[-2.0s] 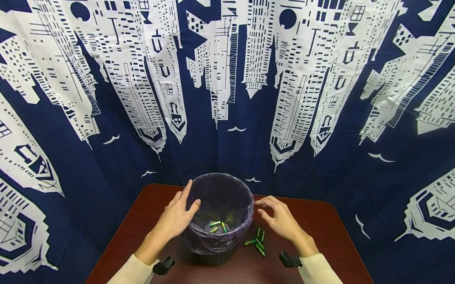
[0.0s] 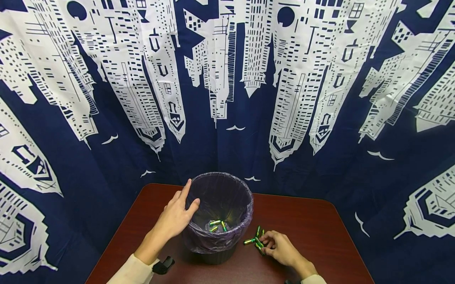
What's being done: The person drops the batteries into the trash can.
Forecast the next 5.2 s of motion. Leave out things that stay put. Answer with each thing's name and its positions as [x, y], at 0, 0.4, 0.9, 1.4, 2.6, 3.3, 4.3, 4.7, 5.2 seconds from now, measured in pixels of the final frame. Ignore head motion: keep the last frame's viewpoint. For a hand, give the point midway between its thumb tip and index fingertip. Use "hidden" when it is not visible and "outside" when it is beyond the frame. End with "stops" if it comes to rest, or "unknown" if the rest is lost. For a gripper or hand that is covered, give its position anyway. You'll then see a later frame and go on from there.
green and gold battery: [259, 248] [258, 249] [257, 249] [259, 251] [275, 245] [274, 244] [276, 245] [275, 242] [273, 233]
right hand: [265, 247] [266, 250] [268, 250] [270, 252] [280, 245] [278, 243] [278, 247] [277, 243] [275, 233]

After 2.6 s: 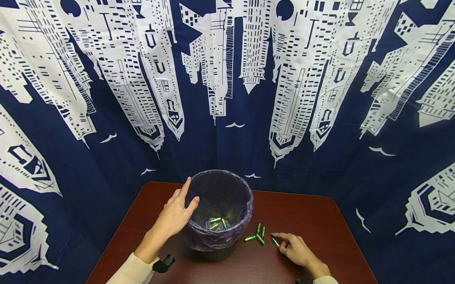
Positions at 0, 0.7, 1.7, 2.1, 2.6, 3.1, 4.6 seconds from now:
green and gold battery: [275, 242] [275, 241] [276, 242] [276, 239] [273, 231] [270, 223] [264, 194]
right hand: [280, 242] [278, 241] [279, 244] [278, 241] [275, 231] [272, 222] [267, 195]

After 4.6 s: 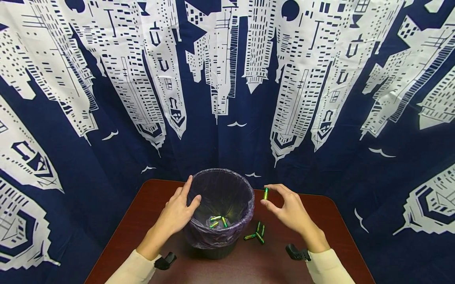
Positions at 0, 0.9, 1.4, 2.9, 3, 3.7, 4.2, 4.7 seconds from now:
green and gold battery: [266, 193] [249, 171] [230, 164] hidden hidden hidden hidden hidden
right hand: [268, 194] [252, 172] [233, 165] [235, 176] [238, 177] [255, 185] [262, 197] [262, 215]

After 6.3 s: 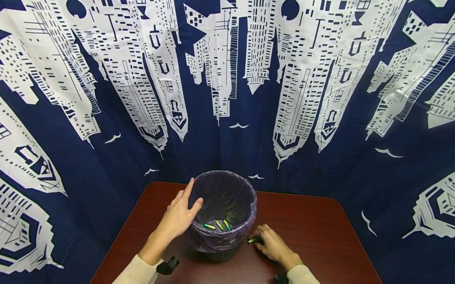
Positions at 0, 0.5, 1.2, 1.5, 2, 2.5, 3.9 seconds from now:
green and gold battery: [253, 241] [254, 244] [260, 231] [263, 224] [267, 213] [270, 199] [256, 178]
right hand: [257, 243] [257, 244] [263, 230] [267, 223] [271, 213] [275, 200] [259, 178]

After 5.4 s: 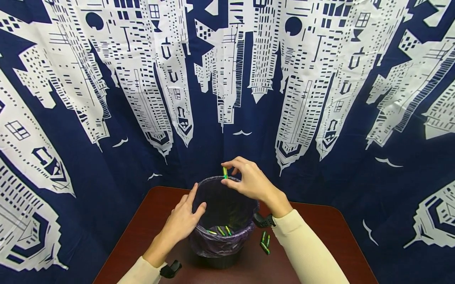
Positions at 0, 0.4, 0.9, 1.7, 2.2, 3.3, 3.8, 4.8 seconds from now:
right hand: [227, 175] [226, 174] [228, 175] [243, 181] [254, 189] [269, 209] [270, 227] [269, 249]

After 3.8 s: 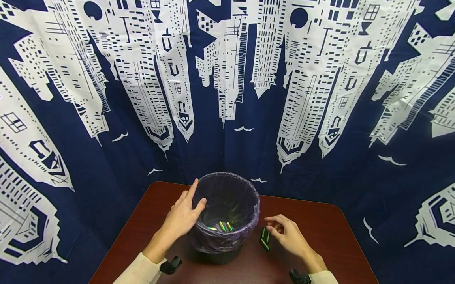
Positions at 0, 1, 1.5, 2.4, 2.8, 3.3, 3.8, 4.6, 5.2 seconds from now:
green and gold battery: [264, 244] [264, 244] [263, 245] [258, 252] [260, 254] [261, 256] [261, 256] [262, 255] [264, 239]
right hand: [270, 224] [269, 246] [266, 246] [260, 253] [262, 257] [263, 259] [263, 259] [264, 256] [266, 239]

